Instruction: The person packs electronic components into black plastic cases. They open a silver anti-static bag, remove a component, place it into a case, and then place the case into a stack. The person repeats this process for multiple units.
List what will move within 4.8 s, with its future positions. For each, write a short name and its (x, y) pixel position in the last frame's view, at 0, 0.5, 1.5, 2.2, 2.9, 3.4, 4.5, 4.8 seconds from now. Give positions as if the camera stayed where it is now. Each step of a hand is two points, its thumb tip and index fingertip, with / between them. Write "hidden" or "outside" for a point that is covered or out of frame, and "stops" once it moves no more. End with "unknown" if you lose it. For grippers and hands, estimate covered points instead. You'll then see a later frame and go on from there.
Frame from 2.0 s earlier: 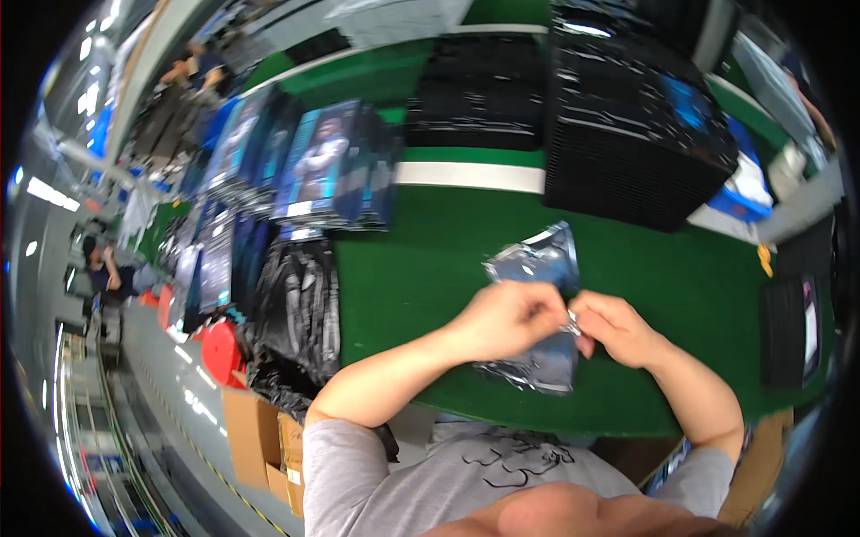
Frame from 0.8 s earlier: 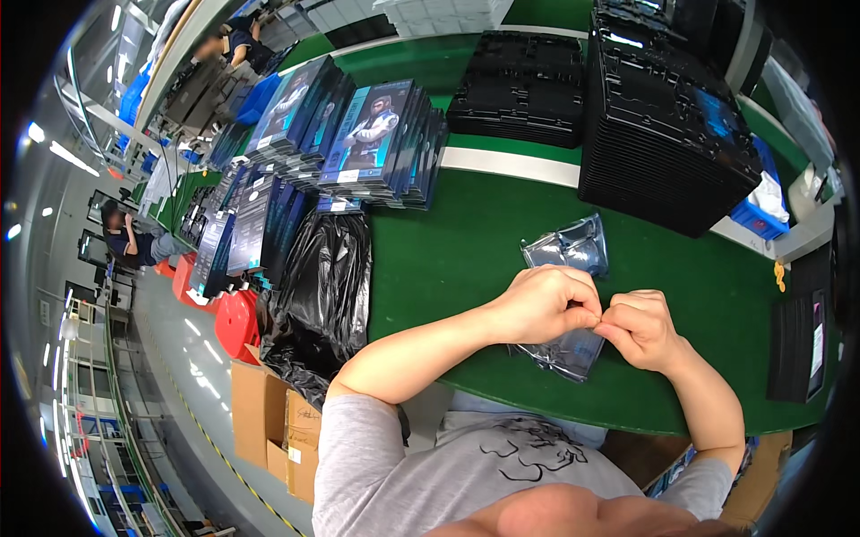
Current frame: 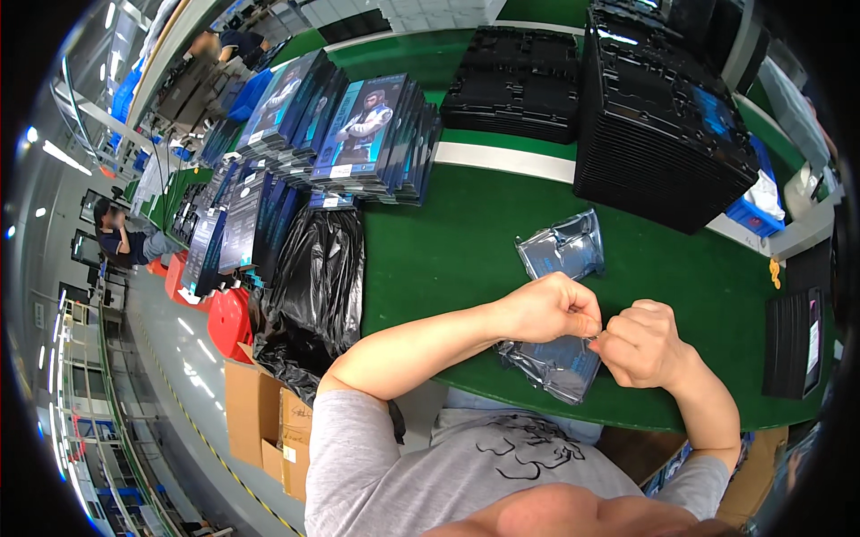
silver anti-static bag: (554, 364) (567, 340) (554, 314) (580, 331) (564, 341) (546, 279) (561, 292) (542, 272)
dark flat component with blue print: hidden hidden hidden hidden hidden hidden (584, 276) (629, 262)
left hand: (593, 330)/(589, 332) (588, 306)/(584, 302) (590, 300)/(589, 301) (584, 300)/(583, 296) (580, 303)/(569, 307) (546, 214)/(542, 228) (569, 254)/(559, 251) (549, 225)/(539, 224)
right hand: (593, 344)/(616, 349) (604, 308)/(609, 312) (610, 293)/(614, 303) (589, 313)/(597, 314) (593, 330)/(602, 333) (574, 358)/(591, 365) (591, 288)/(594, 288) (653, 238)/(647, 250)

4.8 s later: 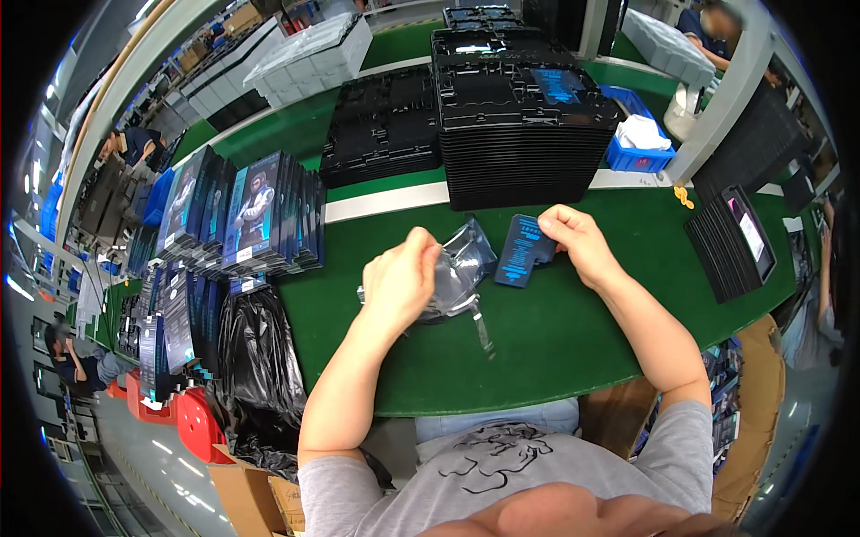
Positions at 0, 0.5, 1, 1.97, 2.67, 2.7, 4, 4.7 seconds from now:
silver anti-static bag: (437, 289) (406, 290) (332, 291) (323, 300) stops
silver anti-static bag: (469, 252) (469, 252) (469, 252) (472, 249) (460, 302) (460, 303) (463, 342) (430, 279)
dark flat component with blue print: (524, 250) (520, 78) (478, 87) stops
left hand: (435, 247)/(426, 249) (410, 233)/(404, 235) (412, 250)/(407, 238) (465, 261)/(464, 234) (464, 273)/(464, 259) (466, 279)/(467, 262) (490, 293)/(489, 298) (421, 230)/(421, 238)
right hand: (537, 220)/(537, 232) (533, 40)/(534, 37) (486, 73)/(483, 63) (487, 285)/(476, 249) (494, 309)/(487, 289) (493, 304)/(486, 284) (487, 306)/(513, 310) (489, 346)/(515, 338)

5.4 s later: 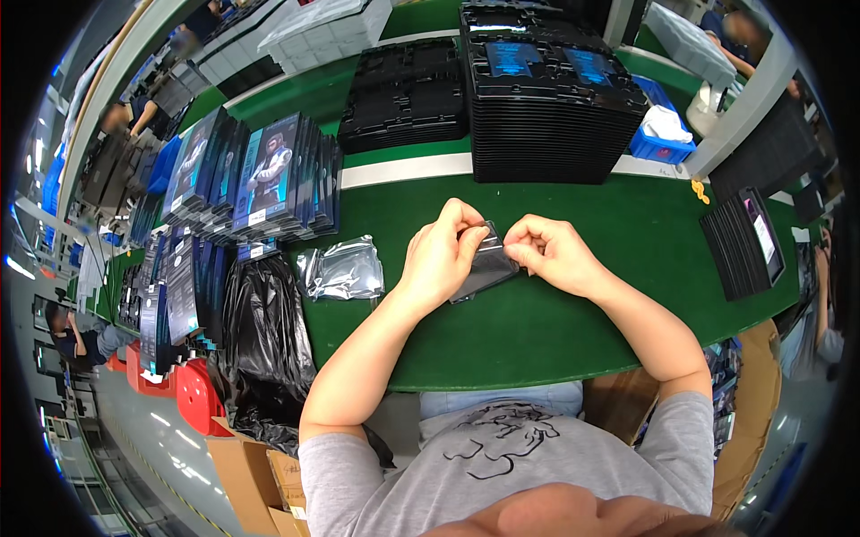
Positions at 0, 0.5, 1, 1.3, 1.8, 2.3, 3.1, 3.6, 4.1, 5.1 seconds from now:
silver anti-static bag: (481, 264) (484, 268) (488, 266) (481, 271) (479, 276) (472, 265) (479, 282) (479, 281) (481, 288) (474, 285)
dark flat component: hidden hidden (503, 238) (515, 229) (521, 240) (586, 182) (557, 9) (563, 20) stops
blue plastic bin with white cloth: (661, 126) (661, 126) (661, 126) (661, 126) (661, 126) (661, 126) (661, 126) (661, 126) (656, 119) (643, 120)
left hand: (481, 228)/(471, 223) (484, 233)/(475, 228) (484, 232)/(476, 225) (479, 231)/(471, 224) (482, 233)/(477, 230) (469, 223)/(466, 216) (477, 245)/(476, 235) (475, 244)/(475, 233) (480, 251)/(479, 240) (475, 247)/(472, 239)
right hand: (508, 247)/(509, 249) (505, 263)/(507, 256) (509, 253)/(517, 252) (531, 223)/(533, 221) (544, 231)/(522, 217) (611, 161)/(606, 143) (559, 4)/outside (624, 30)/(619, 24) (648, 159)/(649, 139) (652, 94)/(653, 76)

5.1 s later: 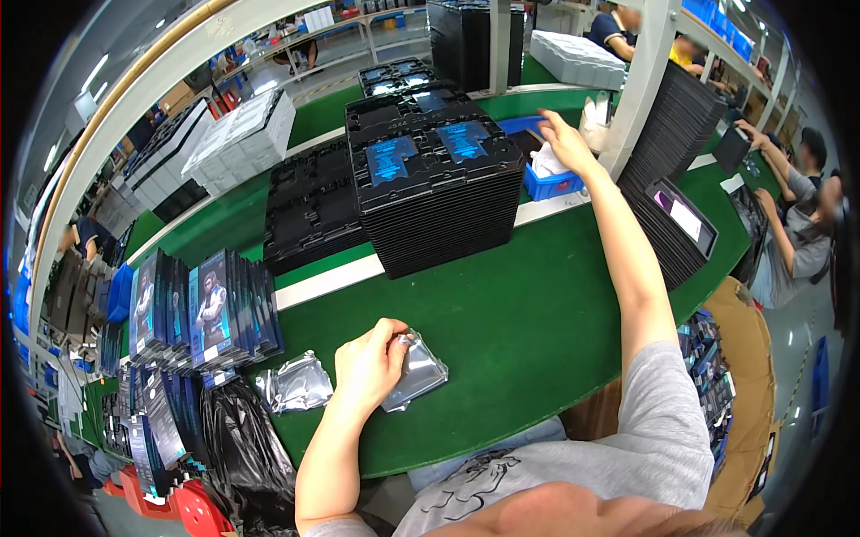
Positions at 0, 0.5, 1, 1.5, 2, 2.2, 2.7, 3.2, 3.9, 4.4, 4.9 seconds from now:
blue plastic bin with white cloth: (542, 158) (544, 159) (554, 190) (565, 202) (568, 203) (567, 204) (566, 204) (570, 199) (571, 197) (558, 185) (575, 178)
left hand: (404, 337)/(399, 331) (402, 339)/(400, 331) (405, 340)/(401, 333) (406, 341)/(403, 335) (409, 344)/(406, 337) (410, 344)/(407, 337) (408, 344)/(405, 337) (408, 346)/(406, 338) (410, 346)/(408, 339) (412, 345)/(409, 335) (392, 326)/(387, 317)
right hand: (543, 130)/(540, 111) (551, 190)/(549, 174) (564, 232)/(560, 218) (568, 253)/(580, 231) (581, 241)/(590, 228) (581, 203)/(585, 199) (588, 201)/(587, 183) (606, 195)/(596, 183) (606, 195)/(599, 182) (583, 176)/(574, 167) (581, 160)/(580, 152)

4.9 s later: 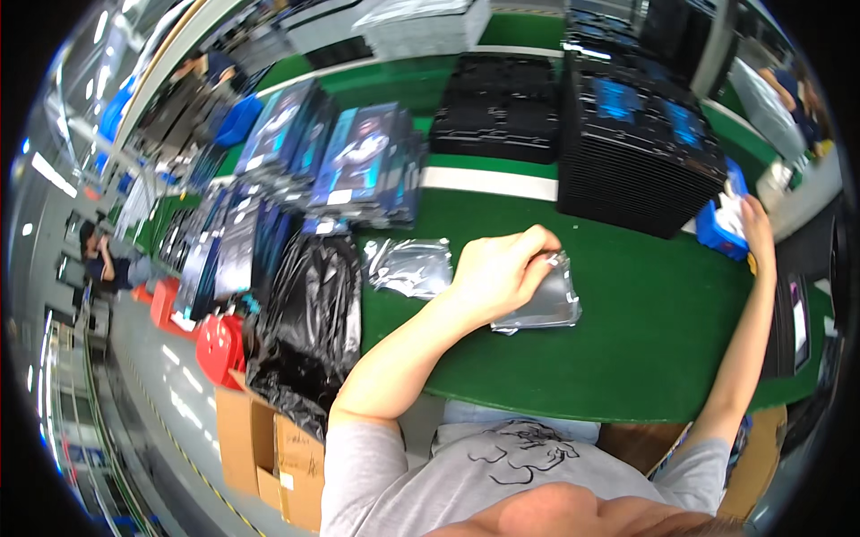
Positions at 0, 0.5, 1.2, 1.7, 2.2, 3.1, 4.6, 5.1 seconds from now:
silver anti-static bag: (408, 266) (412, 300) (260, 355) hidden hidden hidden hidden hidden
silver anti-static bag: (540, 295) (425, 282) (258, 354) hidden hidden hidden hidden hidden
thick stack of printed retail sleeves: (202, 262) (202, 262) (202, 262) (202, 262) (202, 262) (202, 262) (216, 267) (209, 291)
left hand: (545, 257)/(545, 246) (438, 267)/(429, 220) (246, 350)/(243, 354) (274, 365)/(263, 355) (237, 299)/(241, 302) (176, 326)/(206, 304) (194, 283)/(209, 291) (186, 305)/(203, 311)
right hand: (740, 203)/(742, 194) (721, 232)/(724, 208) (643, 274)/(636, 255) (641, 272)/(633, 255) (642, 272)/(637, 260) (642, 268)/(638, 258) stops

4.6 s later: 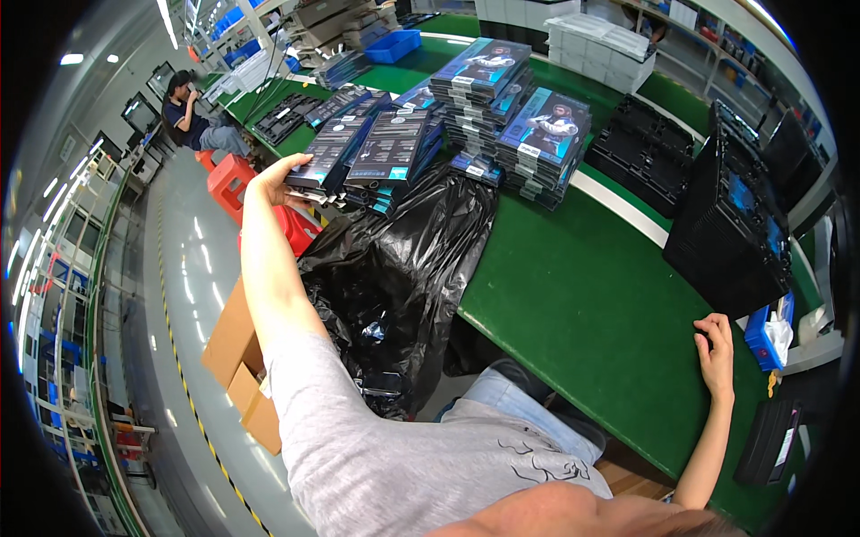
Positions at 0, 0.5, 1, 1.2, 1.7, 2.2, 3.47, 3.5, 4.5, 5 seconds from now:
thick stack of printed retail sleeves: (332, 153) (313, 170) (313, 176) (307, 182) (417, 228) (610, 261) (616, 243) stops
thin stack of printed retail sleeves: hidden hidden hidden (351, 163) (351, 163) (351, 163) (343, 161) (345, 162) (338, 171) (333, 178)
left hand: (307, 154)/(310, 171) (286, 170)/(295, 185) (280, 183)/(294, 185) (274, 198)/(289, 193) (364, 253)/(407, 225) (594, 256)/(574, 235) (335, 172)/(314, 170) (335, 172)/(314, 171) (340, 174)/(327, 180) (338, 181)/(327, 189)

